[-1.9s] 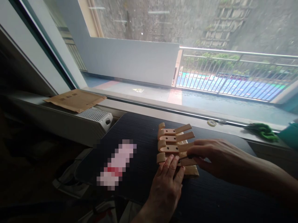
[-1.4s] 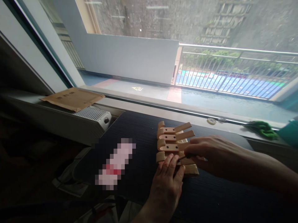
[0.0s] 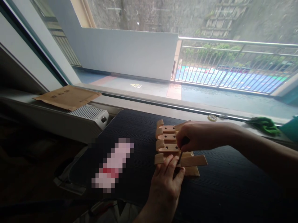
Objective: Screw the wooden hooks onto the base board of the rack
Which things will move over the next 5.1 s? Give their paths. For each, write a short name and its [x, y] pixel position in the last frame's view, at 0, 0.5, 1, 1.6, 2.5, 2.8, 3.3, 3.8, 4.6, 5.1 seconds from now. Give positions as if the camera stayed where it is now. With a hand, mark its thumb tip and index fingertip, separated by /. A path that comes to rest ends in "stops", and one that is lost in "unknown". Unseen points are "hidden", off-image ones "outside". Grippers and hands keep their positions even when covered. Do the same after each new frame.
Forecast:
black-handled screwdriver: [183, 147] [182, 152] [182, 156] [180, 158] [184, 150] [183, 154] [183, 155] [185, 151] stops

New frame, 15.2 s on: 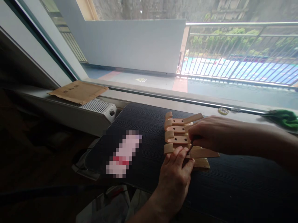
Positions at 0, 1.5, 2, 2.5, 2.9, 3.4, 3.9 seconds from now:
black-handled screwdriver: [193, 142] [192, 156] [196, 153] [195, 150] [194, 148] [191, 150] hidden
left hand: [190, 168]/[196, 160] [187, 181]/[196, 172] [187, 180]/[196, 172] [185, 178]/[195, 171] [187, 168]/[196, 163] stops
right hand: [195, 141]/[199, 147] [196, 156]/[196, 163] [201, 154]/[199, 160] [195, 150]/[200, 157] [200, 148]/[199, 154] [201, 146]/[201, 153] unknown

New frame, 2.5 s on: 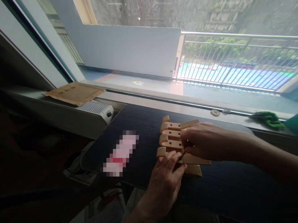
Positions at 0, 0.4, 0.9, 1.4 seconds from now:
left hand: [179, 174]/[188, 167] [181, 165]/[189, 159] stops
right hand: [188, 146]/[192, 152] [192, 144]/[191, 149] [193, 142]/[193, 149] unknown

